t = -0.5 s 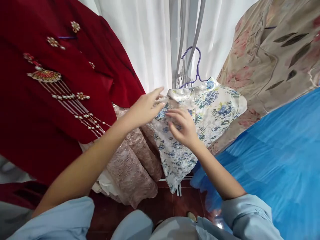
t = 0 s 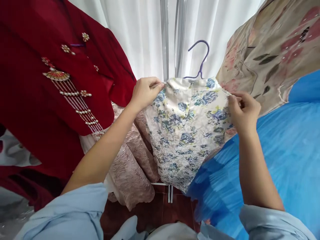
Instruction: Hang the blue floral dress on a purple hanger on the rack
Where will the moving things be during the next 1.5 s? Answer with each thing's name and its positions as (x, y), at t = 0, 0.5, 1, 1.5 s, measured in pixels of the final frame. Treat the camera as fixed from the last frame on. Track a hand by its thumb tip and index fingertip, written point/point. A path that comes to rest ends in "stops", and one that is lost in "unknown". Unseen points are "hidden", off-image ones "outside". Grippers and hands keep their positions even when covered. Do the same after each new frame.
blue floral dress on purple hanger: (186, 130) (206, 154) (181, 137) (168, 137)
left hand: (164, 85)/(163, 89) (171, 108)/(168, 112) (167, 83)/(172, 82) (150, 96)/(157, 86)
right hand: (230, 99)/(228, 97) (243, 136)/(237, 136) (223, 99)/(219, 101) (198, 102)/(198, 92)

